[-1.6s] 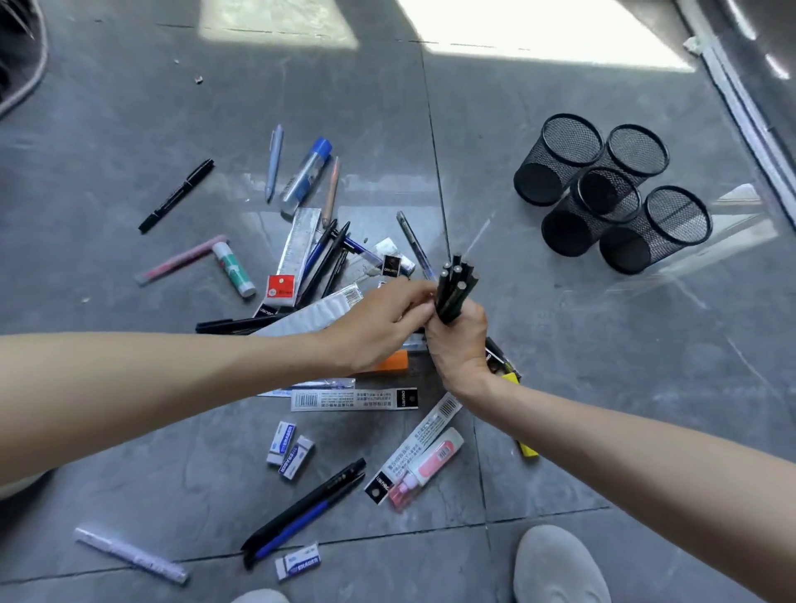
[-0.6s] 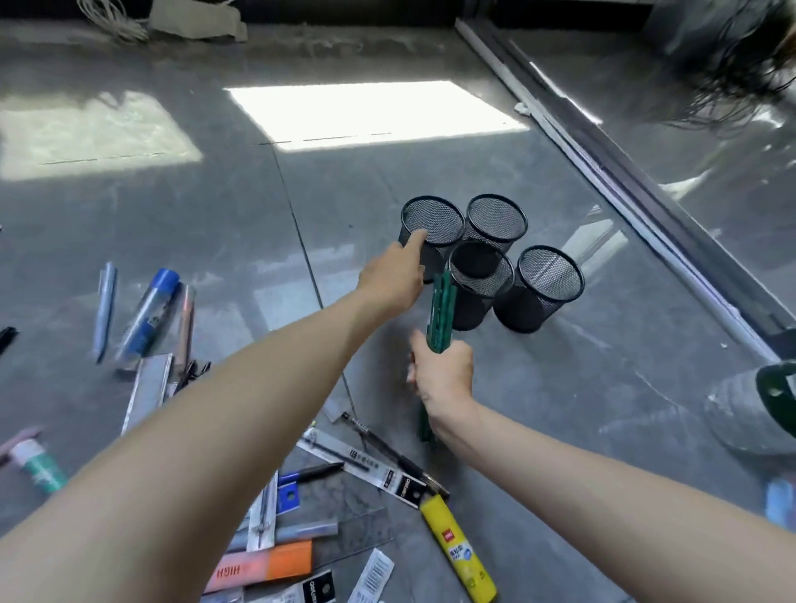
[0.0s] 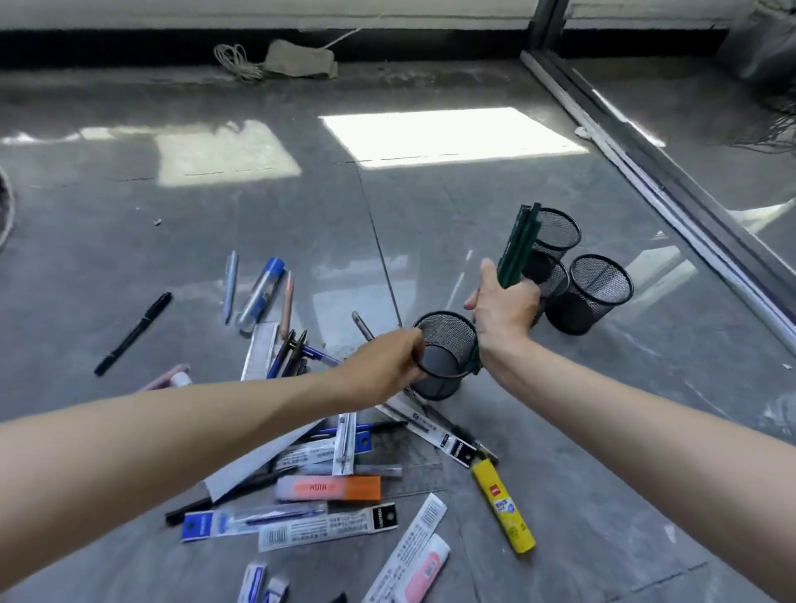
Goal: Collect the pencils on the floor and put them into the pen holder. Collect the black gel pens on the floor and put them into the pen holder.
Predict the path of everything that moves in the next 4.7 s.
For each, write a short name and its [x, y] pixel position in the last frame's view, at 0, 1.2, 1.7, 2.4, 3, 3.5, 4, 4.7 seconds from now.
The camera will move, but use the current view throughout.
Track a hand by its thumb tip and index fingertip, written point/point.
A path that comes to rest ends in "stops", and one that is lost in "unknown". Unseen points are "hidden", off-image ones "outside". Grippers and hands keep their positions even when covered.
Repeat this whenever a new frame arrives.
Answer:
bunch of dark green pencils: [510, 271] [447, 330] [431, 257] [431, 257] [431, 257] [427, 258] stops
black mesh pen holder: [442, 353] [427, 369] [435, 328] [428, 287] stops
black mesh pen holder: [542, 276] [542, 276] [542, 276] [514, 299] [490, 324] [463, 328] stops
bunch of black gel pens: [454, 429] [454, 429] [454, 429] [454, 429] [454, 429] [454, 429] [454, 429] [430, 427]
left hand: [424, 371]/[418, 359] [432, 375]/[402, 333] [420, 330]/[397, 302] [409, 274]/[391, 261] [408, 216]/[409, 228] [412, 214]/[400, 213] [340, 379]/[338, 360] [304, 480]/[310, 467]
right hand: [488, 262]/[478, 284] [430, 314]/[436, 311] [481, 299]/[490, 285] [501, 322]/[497, 316] [488, 356]/[477, 342] [478, 368]/[454, 360] [424, 399]/[412, 384] [396, 404]/[404, 412]

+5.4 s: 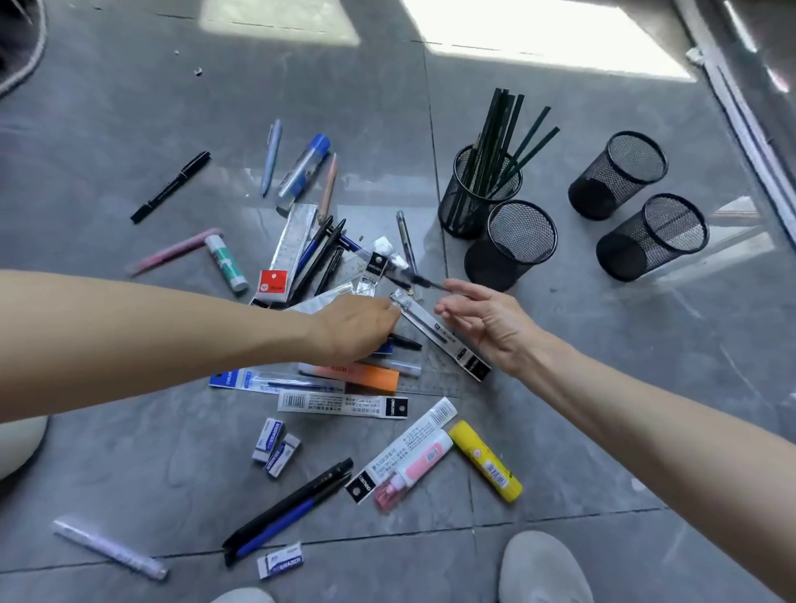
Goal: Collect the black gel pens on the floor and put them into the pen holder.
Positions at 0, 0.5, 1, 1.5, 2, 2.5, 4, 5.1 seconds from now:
bunch of black gel pens: [448, 291] [420, 363] [455, 277] [416, 332] [418, 360] [416, 359] [391, 354] [392, 354]
black gel pen: [287, 505] [287, 505] [287, 505] [287, 505] [298, 502] [348, 414] hidden hidden
blue and black gel pen: [286, 521] [286, 521] [286, 521] [286, 521] [281, 529] [366, 435] hidden hidden
left hand: [377, 323]/[383, 324] [367, 343]/[376, 331] [393, 244]/[391, 246] [413, 337]/[372, 344] [319, 499]/[314, 465] [379, 387]/[370, 399] [226, 349]/[227, 324] [245, 328]/[244, 330]
right hand: [442, 313]/[441, 290] [454, 350]/[435, 334] [437, 283]/[431, 303] [388, 273]/[379, 316] [372, 361]/[374, 366] [372, 328]/[366, 356] [350, 317]/[363, 338] [339, 326]/[348, 345]

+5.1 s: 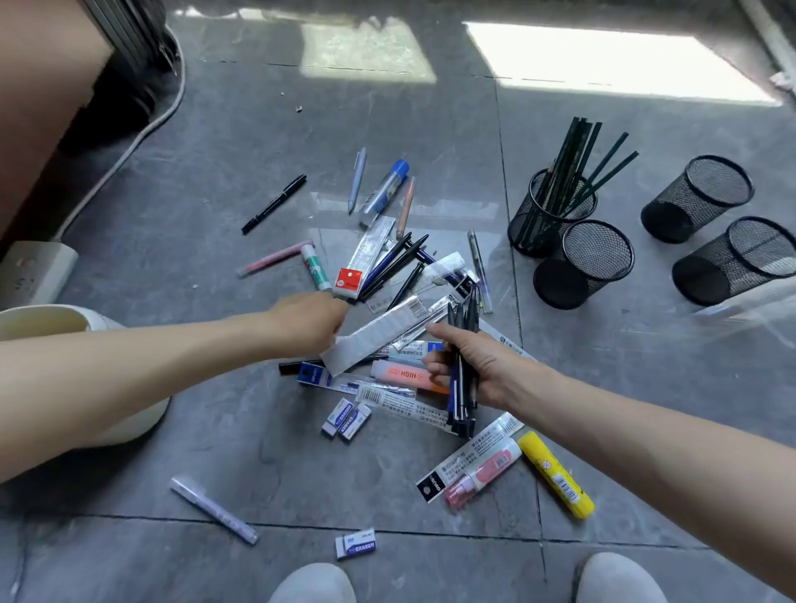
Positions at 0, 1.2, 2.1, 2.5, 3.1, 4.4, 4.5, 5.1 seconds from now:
bunch of black gel pens: [464, 361] [454, 354] [468, 361] [478, 343] [460, 331] [480, 330] [490, 326] [515, 336]
blue and black gel pen: [435, 266] [435, 266] [435, 266] [435, 266] [435, 266] [435, 266] [435, 266] [458, 282]
long white ruler sleeve: [376, 336] [419, 325] [410, 400] stops
left hand: [336, 327]/[335, 329] [446, 377]/[444, 380] [393, 336]/[368, 338] [394, 296]/[389, 288] [440, 311]/[458, 308] [491, 328]/[472, 331] [491, 309]/[481, 324] [414, 256]/[420, 255]
right hand: [419, 330]/[427, 347] [414, 317]/[423, 346] [424, 342]/[433, 348] [443, 319]/[448, 330] [437, 279]/[417, 306] [453, 287]/[451, 301] [459, 292]/[462, 303] [484, 321]/[491, 317]

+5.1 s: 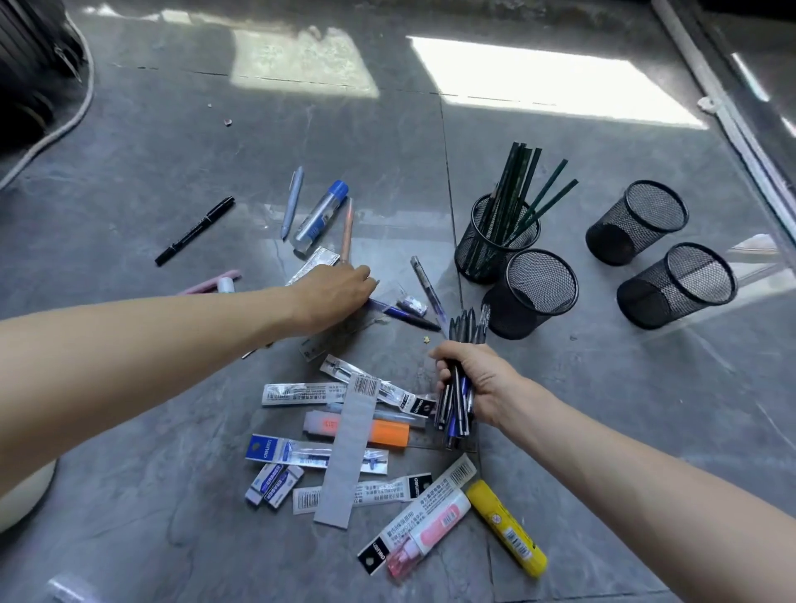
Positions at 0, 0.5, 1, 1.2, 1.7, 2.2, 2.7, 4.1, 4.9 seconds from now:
bunch of black gel pens: [459, 377] [439, 366] [395, 352] [381, 342] [378, 344] [403, 336] [396, 336] [466, 351] [631, 225]
black capped pen: [195, 231] [195, 231] [195, 231] [195, 231] [203, 224] [293, 239] [378, 326] hidden hidden
blue and black gel pen: [400, 315] [382, 294] [382, 340] hidden hidden hidden hidden hidden hidden
clear gel pen: [429, 293] [429, 293] [429, 293] [429, 293] [429, 293] [429, 293] [429, 293] [434, 287] [622, 201]
left hand: [352, 288]/[360, 286] [355, 320]/[357, 315] [345, 340]/[339, 345] [237, 277]/[248, 281] [226, 266]/[202, 230] [292, 257]/[290, 257] [399, 331]/[391, 315] [435, 290]/[428, 308] [593, 258]/[561, 249]
right hand: [428, 360]/[434, 357] [404, 334]/[407, 343] [364, 338]/[367, 336] [337, 325]/[343, 326] [341, 323]/[345, 329] [366, 310]/[373, 316] [366, 289]/[360, 306] [442, 298]/[447, 323] [596, 215]/[599, 214]

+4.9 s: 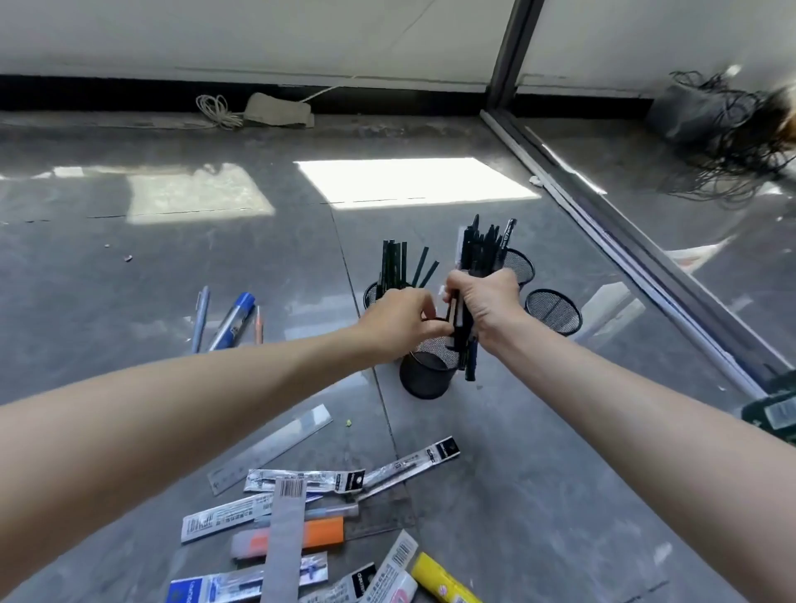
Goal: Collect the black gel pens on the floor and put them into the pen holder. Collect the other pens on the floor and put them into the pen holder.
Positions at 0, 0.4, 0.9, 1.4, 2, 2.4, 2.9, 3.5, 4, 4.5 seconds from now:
bunch of black gel pens: [475, 292] [469, 288] [454, 318] [433, 330] [428, 338] stops
lavender pen: outside outside outside outside outside outside outside outside [214, 459] [305, 456]
pale grey pen: [313, 512] [313, 512] [313, 512] [313, 512] [313, 512] [292, 493] [264, 468] [280, 475] [298, 439] [303, 444]
long white ruler sleeve: [285, 542] [285, 542] [285, 542] [285, 542] [285, 542] [293, 556] [260, 583] stops
left hand: [455, 323]/[433, 320] [431, 370]/[411, 347] [438, 372]/[416, 349] [437, 371]/[415, 341] [329, 454]/[328, 445] [262, 511]/[255, 495] outside outside [197, 527]/[244, 478] [304, 460]/[278, 429]
right hand: [449, 289]/[448, 290] [444, 279]/[456, 278] [425, 310]/[442, 315] [418, 320]/[452, 313] [373, 438]/[370, 433] [303, 514]/[310, 494] [267, 541]/[284, 523] [261, 480]/[227, 498] [265, 467]/[234, 474] [262, 413]/[270, 444]

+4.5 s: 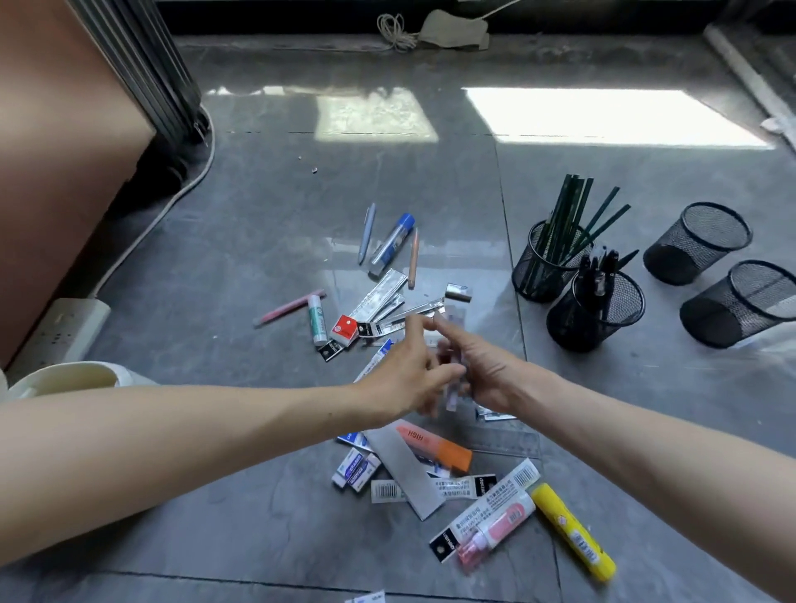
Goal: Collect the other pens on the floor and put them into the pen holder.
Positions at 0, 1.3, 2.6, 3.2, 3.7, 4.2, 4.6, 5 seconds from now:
lavender pen: [450, 367] [484, 315] [470, 321] [455, 329] [453, 329] [541, 281] [712, 245] [684, 247]
pale grey pen: [456, 354] [489, 307] [466, 318] hidden hidden hidden hidden hidden
peach pen: [413, 257] [434, 251] [455, 318] [440, 317] [442, 334] hidden hidden hidden
light blue pen: [367, 233] [367, 233] [447, 309] [451, 325] [450, 326] hidden hidden hidden
pink pen: [289, 310] [289, 310] [289, 310] [301, 306] [390, 303] [527, 310] hidden hidden
left hand: [461, 366]/[441, 334] [438, 260]/[423, 262] [413, 280]/[419, 285] [292, 298]/[290, 291] [354, 298]/[366, 293] [467, 322]/[524, 309] [566, 337]/[597, 319] [559, 338]/[591, 309]
right hand: [429, 318]/[430, 346] [462, 273]/[457, 290] [456, 265]/[439, 302] [418, 315]/[424, 328] [424, 294]/[421, 322] [493, 277]/[506, 291] [672, 229]/[678, 252] [649, 236]/[661, 252]

